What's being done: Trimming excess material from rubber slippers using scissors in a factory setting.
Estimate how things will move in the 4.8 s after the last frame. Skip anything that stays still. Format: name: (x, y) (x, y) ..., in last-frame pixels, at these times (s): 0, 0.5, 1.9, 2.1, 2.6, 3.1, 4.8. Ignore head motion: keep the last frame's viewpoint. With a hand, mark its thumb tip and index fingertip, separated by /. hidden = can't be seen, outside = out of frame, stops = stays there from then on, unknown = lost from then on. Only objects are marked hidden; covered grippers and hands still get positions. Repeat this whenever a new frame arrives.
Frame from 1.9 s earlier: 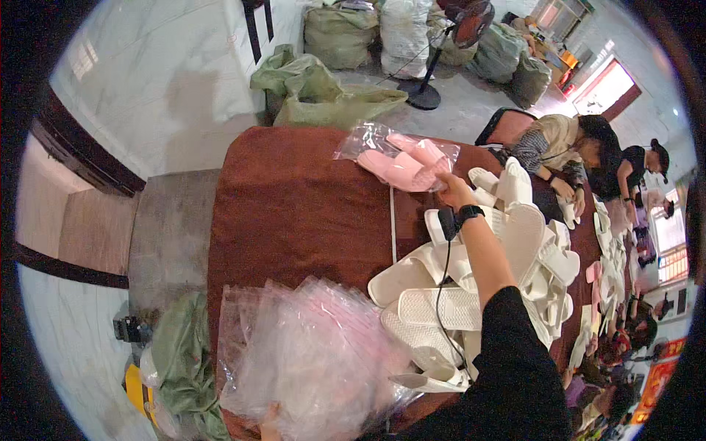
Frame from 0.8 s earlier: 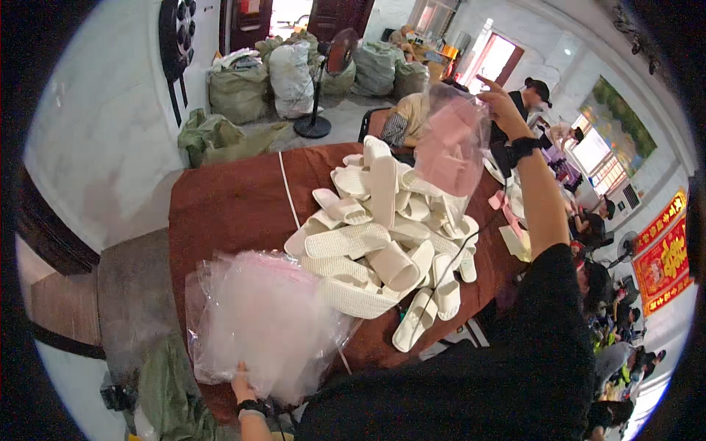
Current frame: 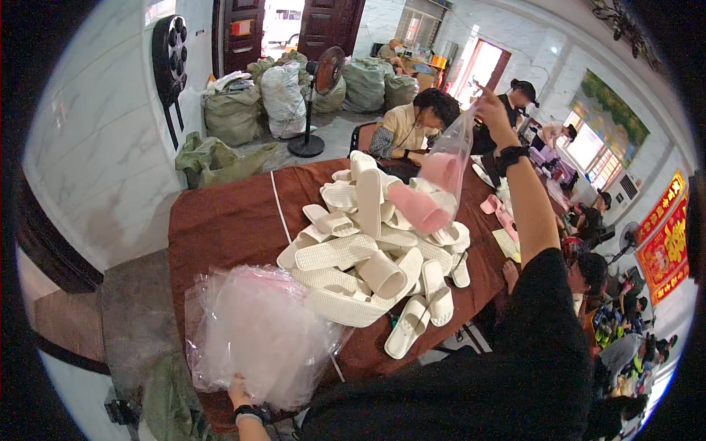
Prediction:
clear plastic bag: (443, 171) (354, 142) hidden hidden hidden hidden hidden
stack of clear plastic bags: (265, 334) (259, 337) (254, 344) (248, 346) (222, 340) (230, 359) (222, 300)
pink slipper: (417, 206) (373, 228) stops
pink slipper: (441, 171) (404, 236) stops
white slipper: (344, 309) (344, 309) (344, 309) (344, 309) (344, 309) (344, 309) (333, 335)
left hand: (236, 372)/(240, 372) (238, 374)/(247, 374) (243, 389)/(243, 383) (239, 392)/(243, 389) (188, 382)/(189, 377) (188, 411)/(192, 406) (226, 353)/(225, 348)
right hand: (477, 101)/(476, 84) (357, 167)/(345, 116) (276, 364)/(261, 334) (271, 369)/(256, 342) (326, 346)/(319, 336) (250, 341)/(247, 306) (359, 335)/(351, 317)

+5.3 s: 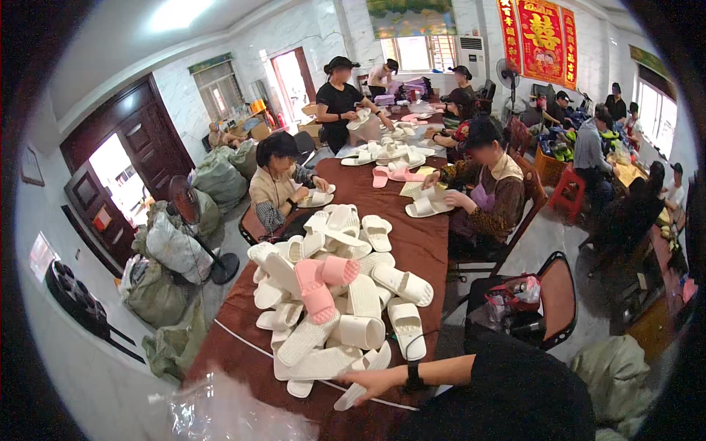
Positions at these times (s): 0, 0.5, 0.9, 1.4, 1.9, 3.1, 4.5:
stack of clear plastic bags: (232, 417) (351, 365) (357, 371) (365, 293) (406, 189) (399, 199) hidden
left hand: (272, 375)/(275, 366) (249, 352)/(250, 342) (255, 423)/(251, 414) (295, 369)/(291, 363) (299, 289)/(296, 281) (344, 417)/(341, 419) outside/(360, 440)
right hand: (358, 400)/(335, 375) (383, 359)/(363, 337) (389, 307)/(366, 298) (398, 275)/(385, 274) (433, 239)/(424, 246) (429, 210)/(426, 218) (473, 399)/(467, 400)

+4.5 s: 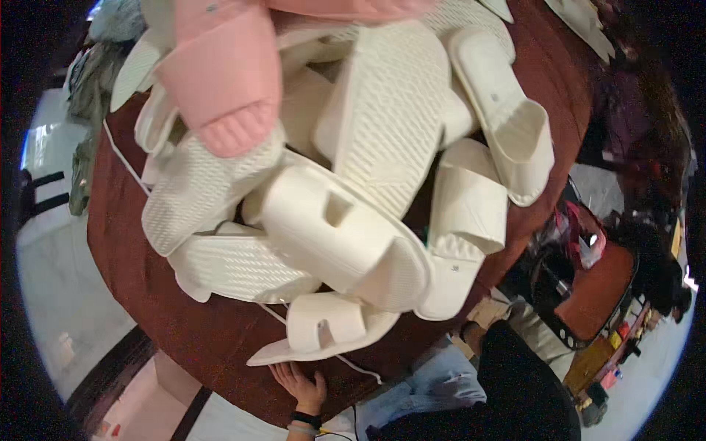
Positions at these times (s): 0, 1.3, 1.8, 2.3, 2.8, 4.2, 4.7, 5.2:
teal-handled scissors: hidden hidden (421, 226) (438, 286) (409, 383) (415, 387) (423, 375) (410, 365)
white slipper: (323, 333) (322, 336) (285, 356) (292, 370) (310, 386) (341, 408) (326, 406) (309, 411)
white slipper: (461, 226) (468, 248) (523, 166) (514, 184) stops
left hand: (317, 371)/(287, 357) (343, 345)/(298, 347) (300, 372)/(297, 371) (307, 402)/(291, 399) (347, 385)/(302, 405) (374, 420)/(330, 431) (357, 418)/(320, 432) (337, 436)/outside
right hand: (448, 327)/(440, 318) (401, 305)/(398, 282) (454, 226)/(455, 200) (446, 297)/(437, 273) (423, 393)/(397, 377) (413, 398)/(405, 384) (428, 388)/(410, 373) (407, 373)/(396, 364)

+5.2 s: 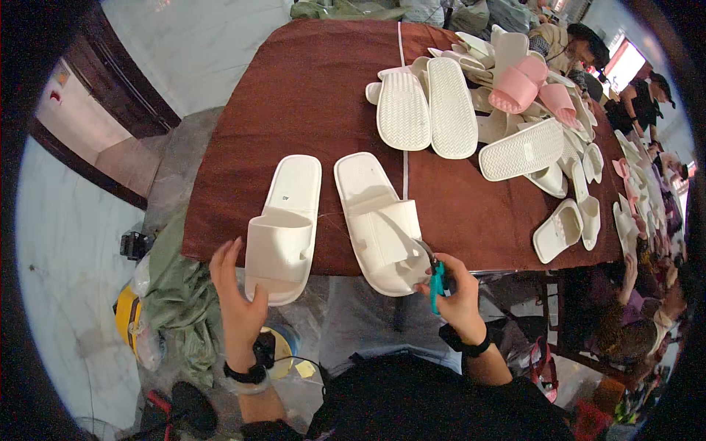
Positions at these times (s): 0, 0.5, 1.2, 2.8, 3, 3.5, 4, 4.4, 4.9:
teal-handled scissors: (436, 276) (440, 291) (451, 283) (536, 264) (541, 269) (522, 288) (504, 314) (521, 311) (607, 231)
white slipper: (284, 229) (281, 232) (281, 232) (294, 248) (297, 291) (320, 288) (363, 296) (406, 280) (610, 189)
white slipper: (381, 224) (381, 224) (381, 224) (449, 228) (453, 250) (425, 275) (442, 300) (478, 290) (598, 167)
left hand: (259, 279)/(237, 242) (316, 223)/(316, 214) (151, 342)/(150, 344) (242, 305)/(239, 291) (218, 315)/(217, 298) (254, 289)/(261, 276) (302, 287)/(311, 279) (337, 283)/(349, 268) (393, 287)/(394, 271)
right hand: (418, 287)/(435, 256) (426, 305)/(442, 277) (439, 296)/(448, 269) (520, 262)/(528, 251) (529, 270)/(530, 261) (507, 289)/(514, 274) (486, 315)/(505, 297) (510, 308)/(510, 297) (608, 217)/(606, 211)

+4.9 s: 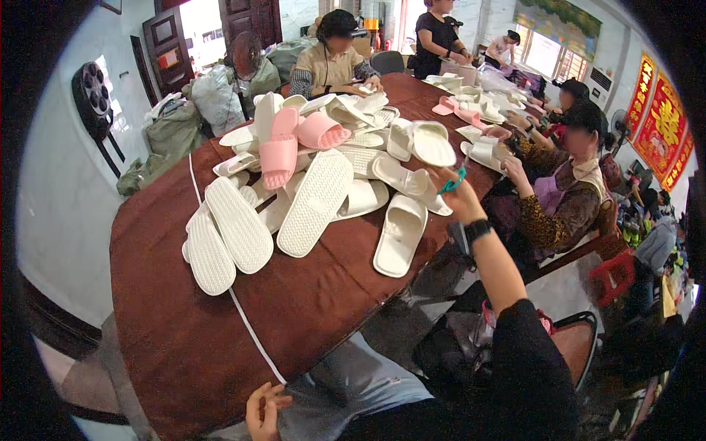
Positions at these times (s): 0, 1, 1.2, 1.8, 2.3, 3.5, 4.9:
teal-handled scissors: (456, 179) (436, 212) (450, 239) (340, 295) (370, 376) (328, 337) (435, 314)
white slipper: (400, 235) (375, 245) (354, 273) (262, 385) (263, 393) (263, 406) (256, 407)
white slipper: (413, 184) (399, 188) (403, 207) (273, 314) (270, 319) (270, 317) (361, 368)
left hand: (270, 400)/(270, 385) (360, 272)/(333, 255) (335, 297)/(324, 284) (205, 374)/(205, 367) (208, 379)/(210, 373) (205, 385)/(208, 378) (197, 410)/(197, 401)
right hand: (445, 168)/(440, 165) (425, 216)/(432, 207) (436, 239)/(440, 228) (328, 305)/(332, 283) (362, 382)/(354, 384) (335, 338)/(317, 325) (417, 321)/(422, 310)

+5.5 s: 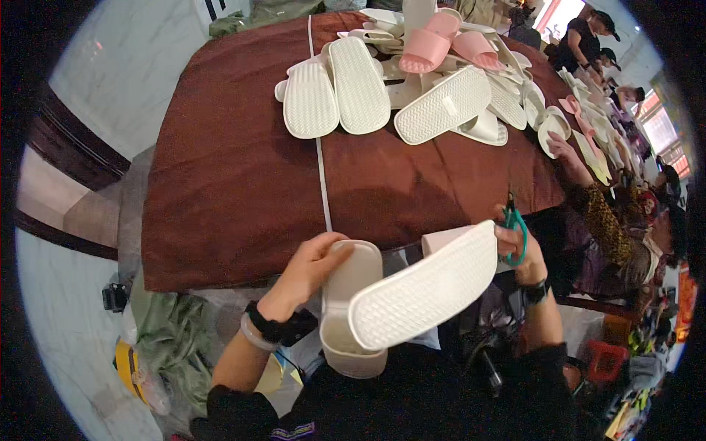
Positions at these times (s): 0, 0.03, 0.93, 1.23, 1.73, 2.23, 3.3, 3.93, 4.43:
teal-handled scissors: (513, 223) (511, 217) (439, 256) (473, 266) (538, 241) (556, 169) (389, 279) (336, 261) (349, 252)
white slipper: (353, 309) (356, 312) (378, 349) (384, 351) (449, 206) (577, 145) hidden hidden hidden
white slipper: (424, 286) (422, 279) (414, 303) (435, 312) (495, 231) (589, 155) hidden hidden hidden
white slipper: (310, 98) (310, 98) (310, 98) (310, 98) (310, 98) (304, 94) (256, 217) (257, 222) (256, 223)
white slipper: (359, 85) (359, 85) (359, 85) (359, 85) (359, 85) (351, 82) (296, 281) (287, 293) (288, 294)
left hand: (351, 249)/(353, 247) (357, 249)/(359, 249) (355, 375)/(368, 331) (366, 378)/(375, 336) (392, 201)/(371, 155) (335, 131)/(339, 100) (237, 279)/(242, 272) (243, 282)/(247, 272) (243, 283)/(247, 273)
right hand: (495, 229)/(498, 215) (494, 225)/(497, 209) (436, 271)/(430, 248) (462, 286)/(457, 258) (525, 238)/(522, 224) (560, 155)/(551, 155) (376, 289)/(368, 273) (312, 273)/(334, 268) (334, 268)/(355, 242)

